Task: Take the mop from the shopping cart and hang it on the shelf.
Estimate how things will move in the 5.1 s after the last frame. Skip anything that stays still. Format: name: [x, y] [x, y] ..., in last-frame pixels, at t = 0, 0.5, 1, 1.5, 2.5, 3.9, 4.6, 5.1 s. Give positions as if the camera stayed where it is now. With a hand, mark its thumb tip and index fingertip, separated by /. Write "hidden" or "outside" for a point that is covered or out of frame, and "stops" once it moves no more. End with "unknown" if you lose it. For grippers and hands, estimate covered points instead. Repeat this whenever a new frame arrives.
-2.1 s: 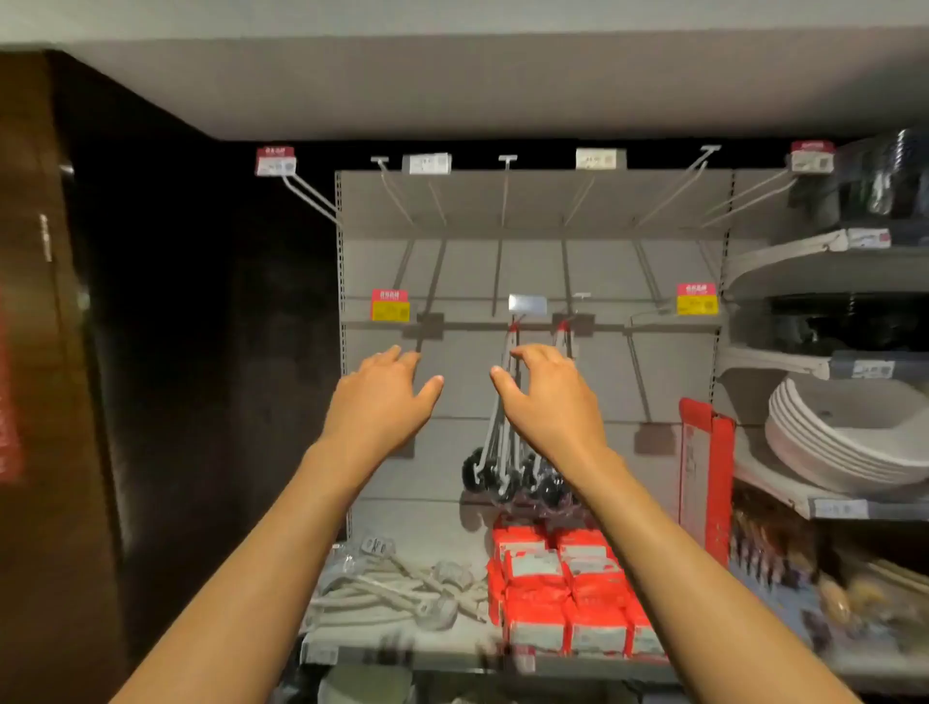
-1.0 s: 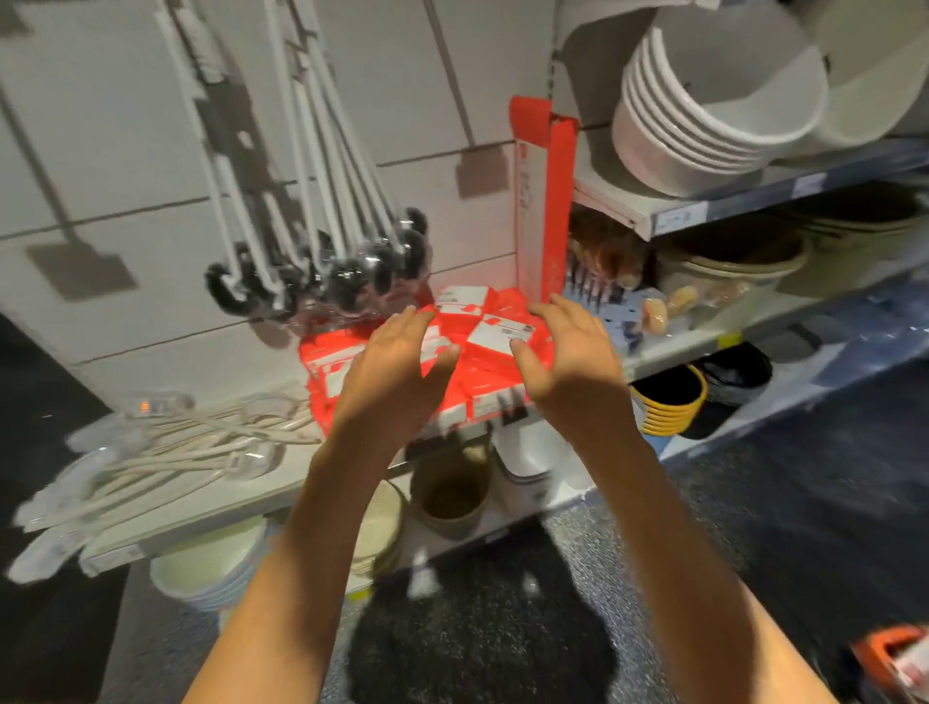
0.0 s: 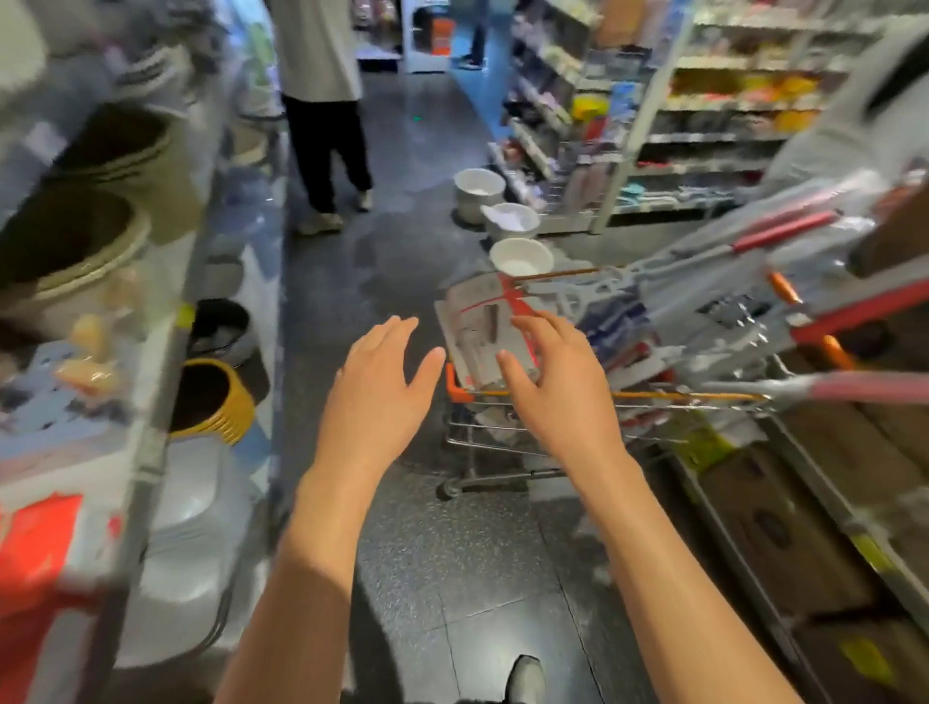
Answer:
sponge mop with compact white head and red grip: [653, 266] [653, 266] [653, 266] [653, 266] [653, 266] [649, 257] [543, 204] [506, 211]
left hand: [434, 346]/[410, 310] [729, 357]/[696, 323] [824, 357]/[790, 329] [679, 273]/[665, 272] [626, 262]/[619, 270] [610, 238]/[595, 263] [490, 215]/[521, 237] [425, 212]/[433, 219]
right hand: [500, 353]/[514, 320] [785, 367]/[793, 341] [865, 372]/[869, 351] [727, 293]/[727, 279] [664, 265]/[678, 272] [628, 250]/[629, 258] [540, 193]/[543, 199] [500, 199]/[502, 202]

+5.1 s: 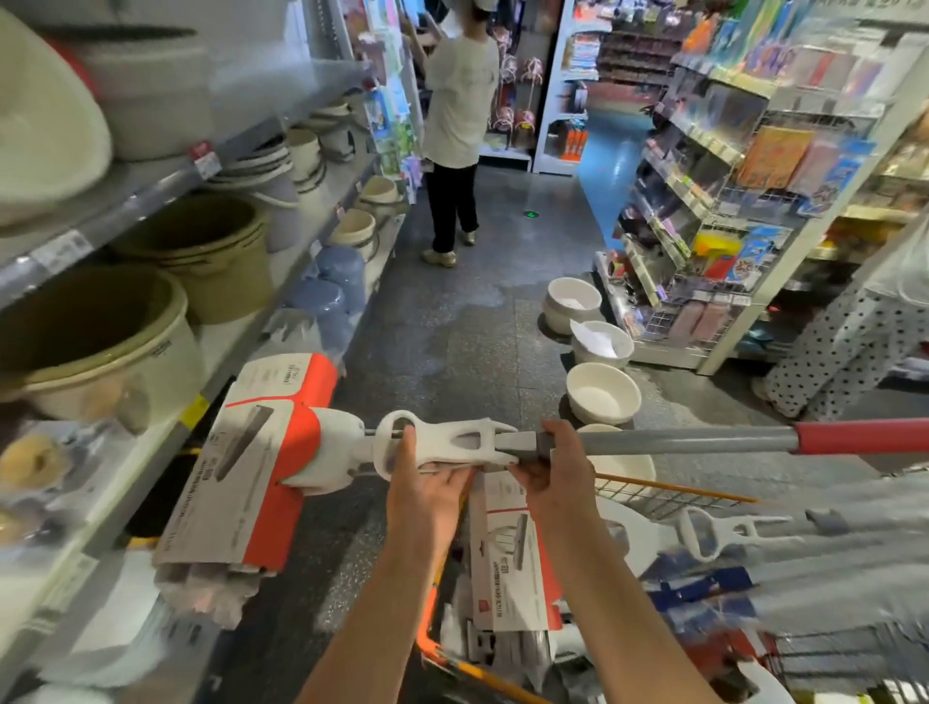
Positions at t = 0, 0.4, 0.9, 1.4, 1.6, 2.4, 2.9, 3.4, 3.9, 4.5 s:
sponge mop with compact white head and red grip: [537, 443] [502, 415] [289, 642] hidden hidden hidden hidden hidden hidden hidden
left hand: [413, 428]/[434, 423] [358, 427]/[367, 411] outside unknown
right hand: [531, 426]/[533, 432] [495, 393]/[502, 404] [250, 605]/[251, 604] unknown

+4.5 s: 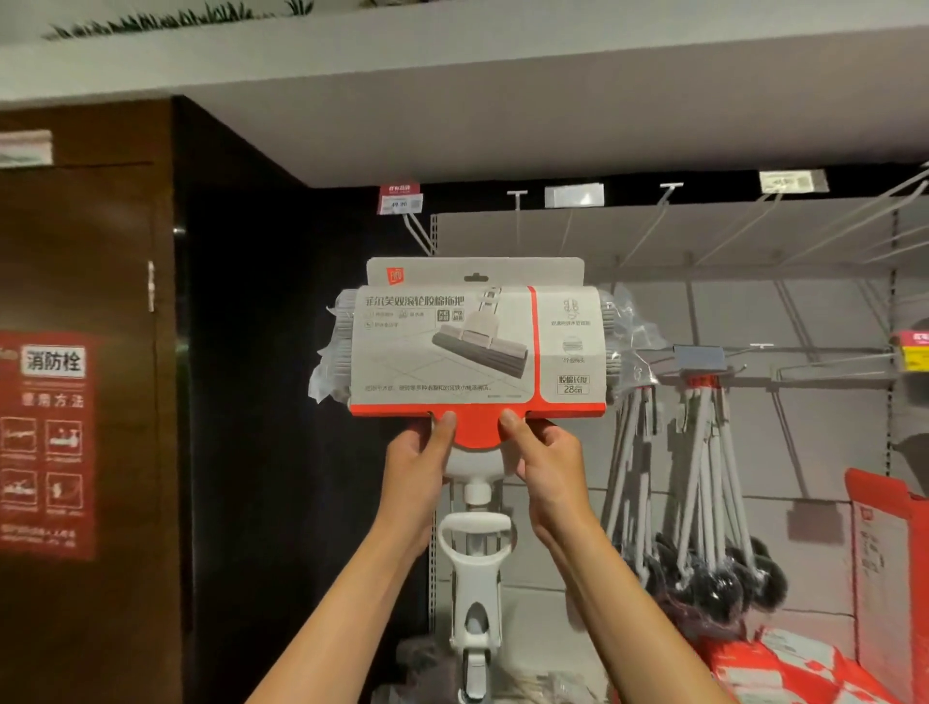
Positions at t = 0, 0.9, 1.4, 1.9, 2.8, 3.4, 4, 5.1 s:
sponge mop with compact white head and red grip: [476, 631] [468, 406] [458, 364] [454, 346] [467, 327] [474, 338] [467, 346] [457, 353]
left hand: [456, 411]/[461, 417] [448, 260]/[455, 275] [437, 226]/[443, 231] [446, 204]/[447, 209] [454, 199]/[456, 190] [455, 224]/[457, 224] [459, 258]/[467, 260] [464, 399]/[468, 398]
right hand: [502, 412]/[498, 410] [484, 268]/[478, 278] [471, 220]/[468, 238] [474, 199]/[472, 217] [483, 197]/[475, 211] [482, 218]/[477, 226] [481, 237]/[475, 241] [475, 391]/[472, 389]

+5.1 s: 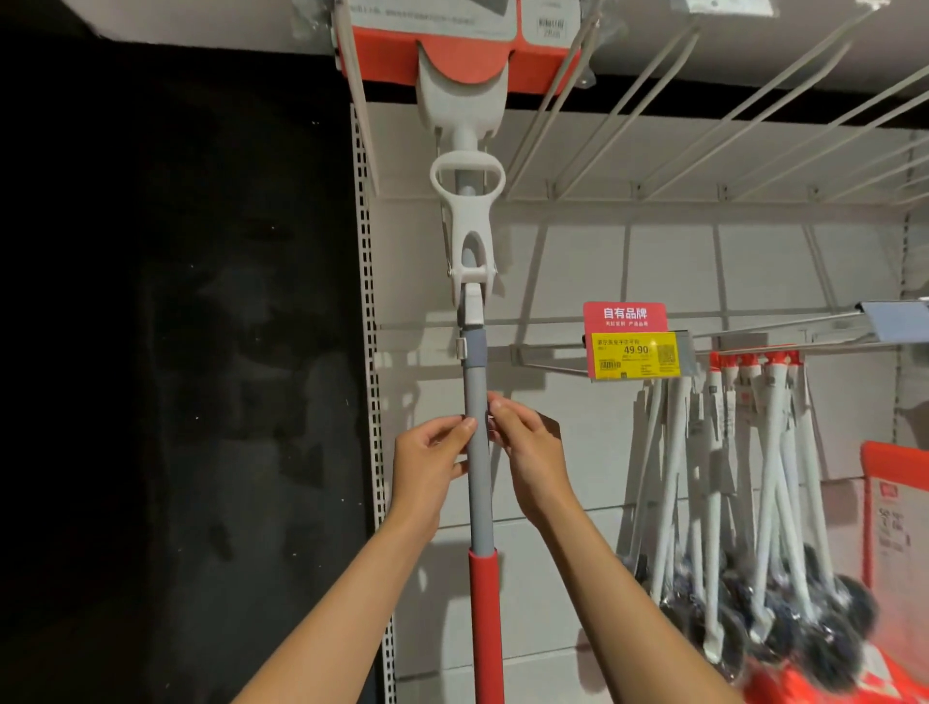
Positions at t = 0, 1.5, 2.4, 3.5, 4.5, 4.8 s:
sponge mop with compact white head and red grip: [473, 334] [448, 338] [443, 346] [537, 425] hidden hidden
left hand: [472, 423]/[481, 419] [453, 435]/[466, 450] [432, 435]/[435, 433] outside/[760, 672] unknown
right hand: [491, 404]/[483, 400] [449, 365]/[445, 369] [454, 377]/[447, 383] outside unknown

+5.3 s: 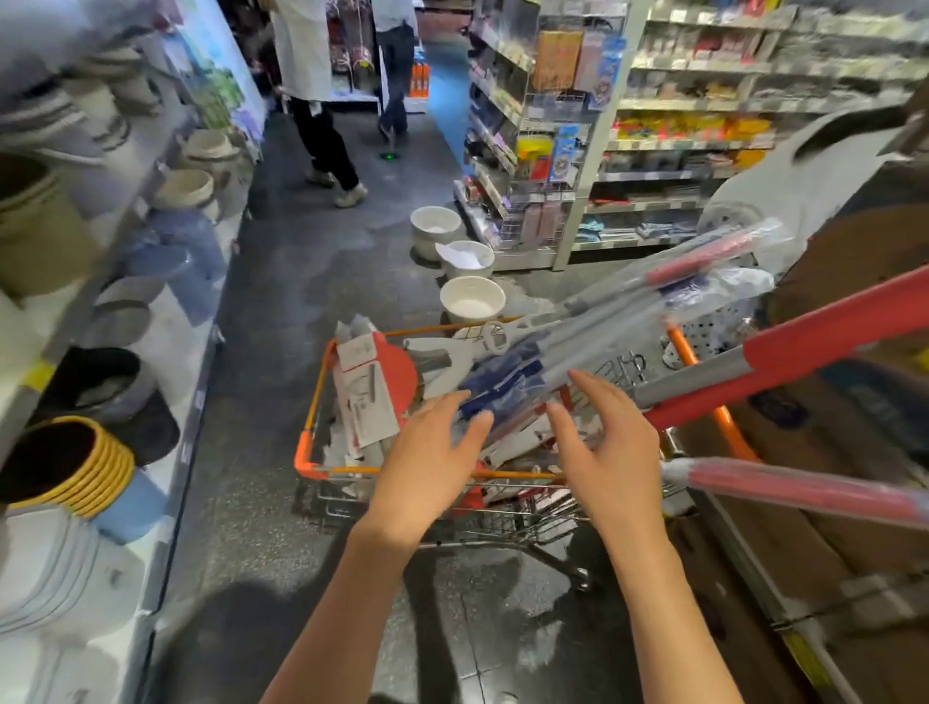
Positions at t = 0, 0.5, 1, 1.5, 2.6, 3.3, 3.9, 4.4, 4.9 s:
sponge mop with Y-shaped yoke and plastic-wrapped red grip: [566, 309] [566, 309] [566, 309] [567, 302] [577, 251] [480, 215] [355, 273] [147, 402] hidden
left hand: [487, 410]/[477, 388] [495, 360]/[479, 353] [461, 321]/[467, 337] [480, 324]/[483, 340] [471, 269]/[481, 254] [356, 229]/[378, 270] [247, 324]/[229, 321] outside unknown
right hand: [548, 404]/[567, 371] [535, 347]/[547, 323] [504, 318]/[512, 325] [511, 326]/[510, 337] [509, 265]/[506, 268] [416, 220]/[415, 227] [277, 305]/[262, 312] [57, 443]/[27, 469] outside

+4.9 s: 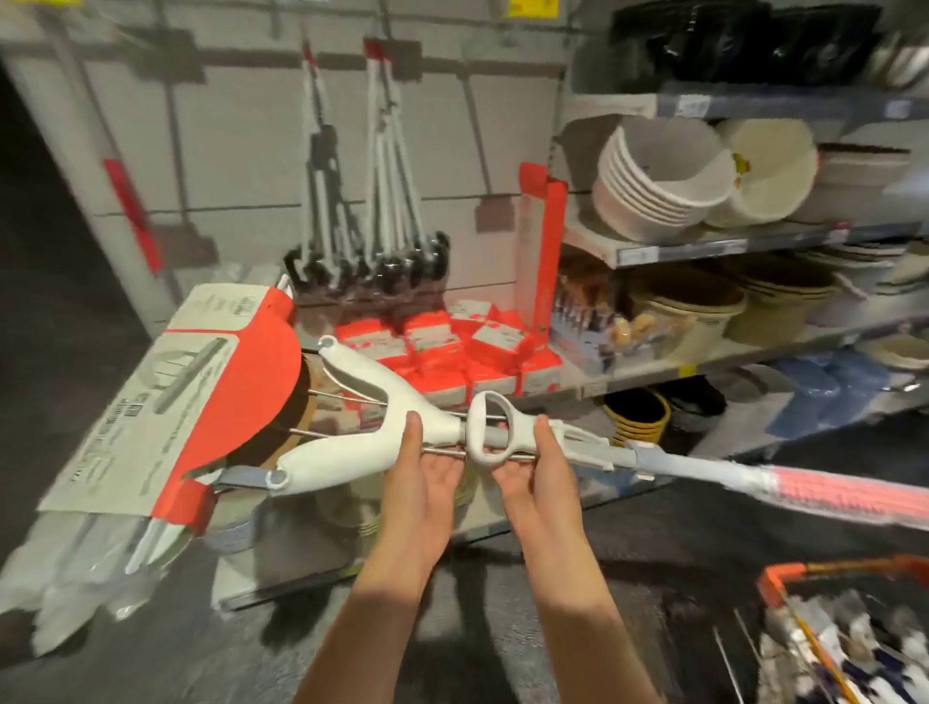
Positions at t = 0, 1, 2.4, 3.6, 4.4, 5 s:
sponge mop with Y-shaped yoke and plastic-wrapped red grip: [624, 459] [262, 531] [27, 327] outside outside outside
left hand: [420, 415]/[445, 405] [171, 389]/[184, 379] outside outside outside outside
right hand: [527, 416]/[514, 414] [270, 371]/[261, 368] [135, 185]/[116, 180] outside outside outside

